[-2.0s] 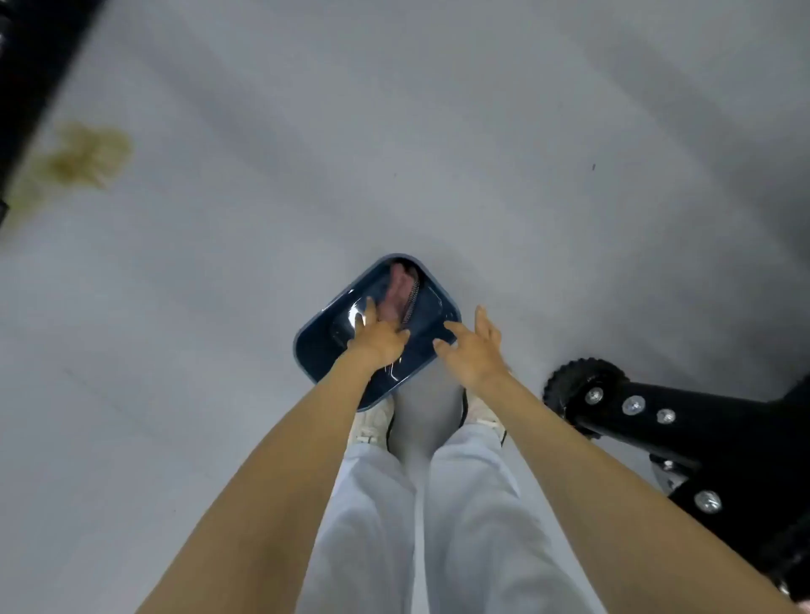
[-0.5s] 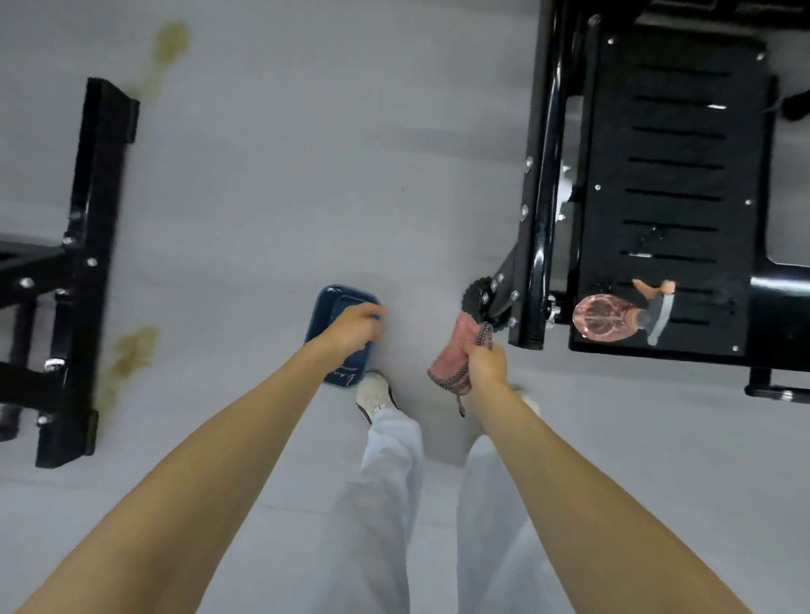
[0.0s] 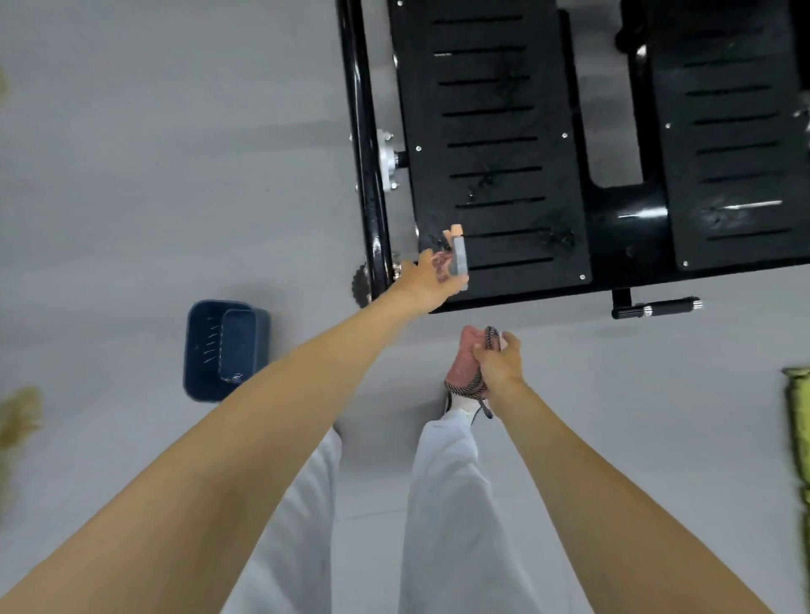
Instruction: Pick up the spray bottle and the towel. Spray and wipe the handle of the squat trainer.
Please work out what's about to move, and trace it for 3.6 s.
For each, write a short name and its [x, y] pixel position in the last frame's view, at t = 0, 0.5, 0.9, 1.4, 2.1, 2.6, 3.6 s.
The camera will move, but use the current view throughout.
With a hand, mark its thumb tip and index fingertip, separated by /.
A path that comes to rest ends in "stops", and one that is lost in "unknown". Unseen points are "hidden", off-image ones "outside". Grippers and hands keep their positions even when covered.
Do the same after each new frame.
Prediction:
pink translucent spray bottle: [445, 260] [483, 264] [585, 258] hidden hidden hidden hidden
pink towel with dark trim: [467, 363] [541, 343] [574, 327] [744, 219] hidden hidden hidden
left hand: [465, 278]/[434, 255] [478, 256]/[465, 261] [585, 236]/[564, 241] unknown
right hand: [474, 346]/[500, 332] [554, 332]/[561, 304] [592, 321]/[575, 293] outside/[795, 105] unknown

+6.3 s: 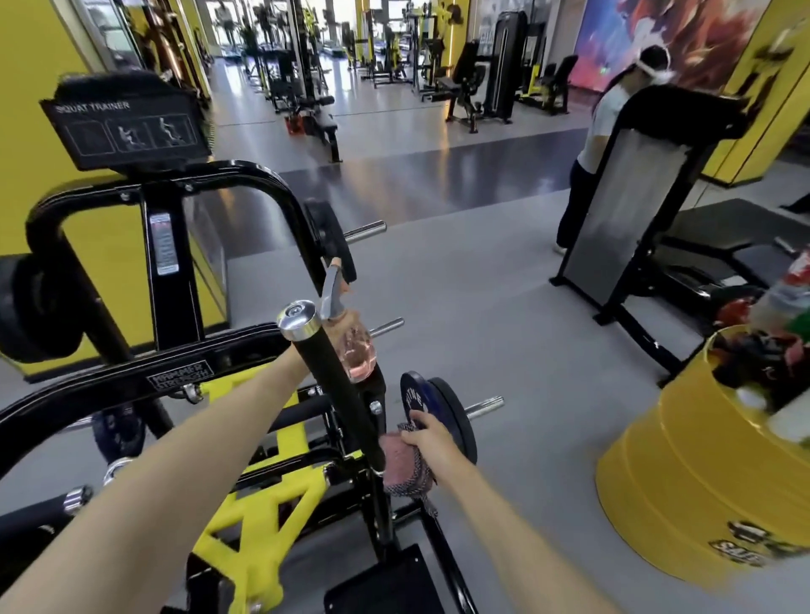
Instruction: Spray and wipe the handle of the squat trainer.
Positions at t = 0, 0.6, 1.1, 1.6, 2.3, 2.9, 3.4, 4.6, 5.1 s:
pink towel with dark trim: [404, 463] [428, 466] [402, 497] [350, 546] [231, 382] [346, 324] [344, 330] [301, 378] [303, 359]
left hand: [347, 326]/[347, 319] [383, 335]/[367, 311] [301, 453]/[306, 462] [366, 509]/[371, 507] [220, 331]/[232, 332] [320, 331]/[335, 326] [321, 333]/[339, 321] [305, 376]/[326, 372] [308, 383]/[317, 374]
right hand: [403, 438]/[409, 417] [420, 436]/[416, 425] [403, 482]/[412, 468] [361, 538]/[391, 483] [317, 439]/[331, 397] [311, 358]/[324, 347] [315, 359]/[321, 359] [341, 378]/[319, 344] [329, 347]/[327, 366]

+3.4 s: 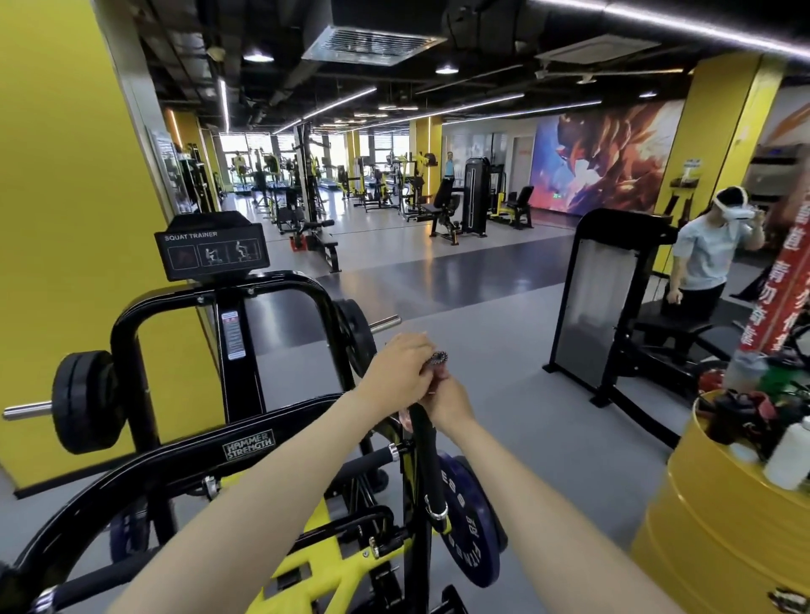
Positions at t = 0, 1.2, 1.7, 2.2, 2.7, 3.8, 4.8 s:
pink towel with dark trim: [437, 365] [403, 403] [403, 391] [415, 449] [423, 505] [438, 471] [405, 381]
left hand: [426, 364]/[429, 361] [406, 402]/[419, 399] [407, 407]/[411, 402] [431, 450]/[440, 455] [432, 527]/[419, 511] [418, 476]/[413, 456] [391, 381]/[395, 372]
right hand: [411, 391]/[413, 392] [426, 407]/[407, 384] [421, 381]/[417, 397] [407, 409]/[413, 387] [407, 407]/[413, 387] [410, 409]/[416, 389] [438, 348]/[405, 377]

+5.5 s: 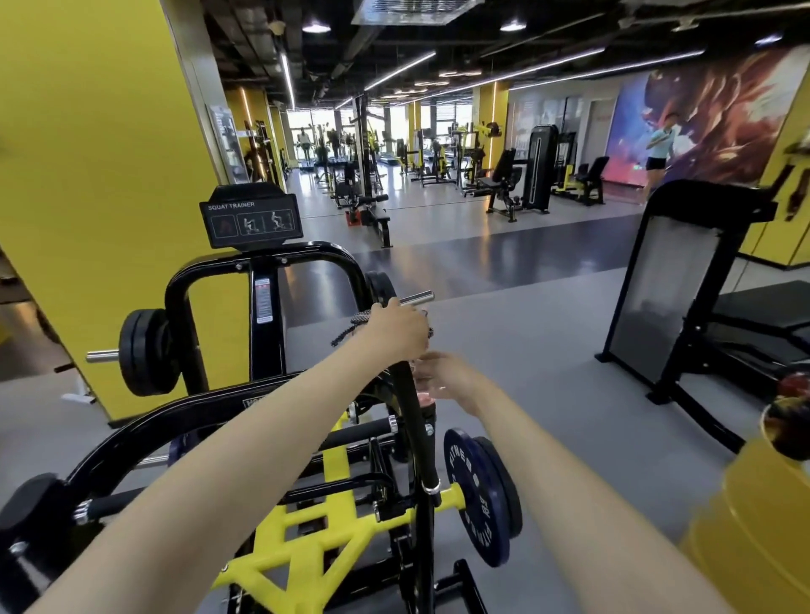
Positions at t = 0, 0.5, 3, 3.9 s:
pink towel with dark trim: [367, 322] [412, 345] [414, 314] [386, 321]
left hand: [417, 330]/[411, 320] [421, 386]/[424, 361] [415, 345]/[422, 339] [363, 331]/[389, 318]
right hand: [415, 368]/[409, 368] [449, 402]/[433, 397] [442, 406]/[424, 402] [413, 309]/[400, 319]

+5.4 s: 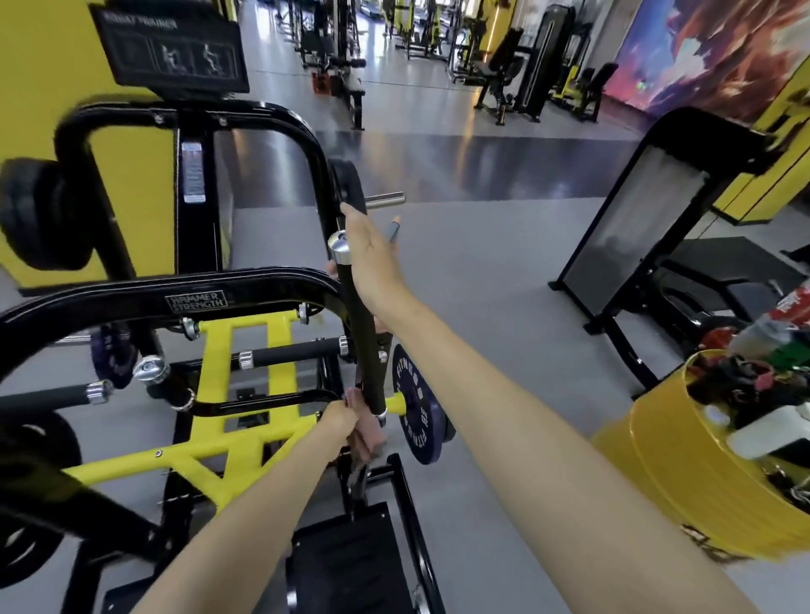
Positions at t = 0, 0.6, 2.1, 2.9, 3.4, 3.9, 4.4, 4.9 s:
pink towel with dark trim: [364, 428] [340, 343] [330, 310] [381, 406] [388, 413] [385, 424] [390, 420] [381, 414]
left hand: [358, 396]/[366, 421] [334, 324]/[337, 325] [327, 322]/[324, 288] [371, 399]/[388, 402] unknown
right hand: [347, 218]/[340, 211] [353, 208]/[317, 235] [369, 229]/[340, 248] [398, 399]/[391, 406] [389, 422]/[395, 408] [398, 425]/[394, 414] [405, 429]/[398, 421] [421, 429]/[414, 421]

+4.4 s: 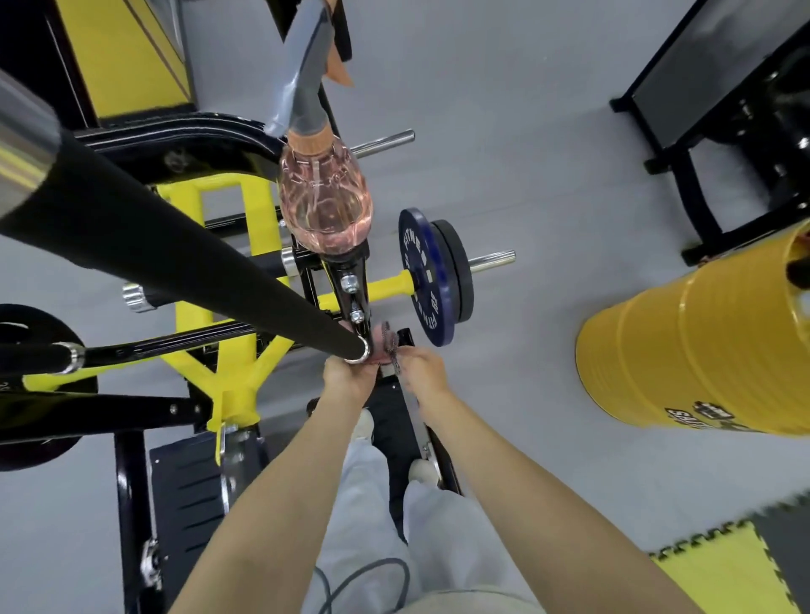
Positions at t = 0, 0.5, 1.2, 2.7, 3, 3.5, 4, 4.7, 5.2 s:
pink translucent spray bottle: [323, 177] [323, 177] [323, 177] [323, 177] [323, 177] [329, 189] [421, 252] [293, 447] [252, 418]
pink towel with dark trim: [378, 346] [369, 332] [358, 355] [350, 401] [396, 397] [433, 305] [445, 360] [376, 494] [321, 494]
left hand: [348, 330]/[357, 325] [357, 345]/[361, 326] [359, 368]/[350, 340] [339, 407]/[346, 377] [405, 406]/[417, 376] [341, 77]/outside [437, 223]/[420, 221] [316, 484]/[247, 424] [246, 403]/[231, 357]
right hand: [397, 363]/[388, 354] [419, 361]/[410, 350] [399, 353]/[391, 355] [364, 349]/[359, 380] [372, 356]/[373, 359] [425, 247]/[427, 258] [470, 271]/[419, 312] [309, 438]/[322, 473] [239, 425]/[250, 475]

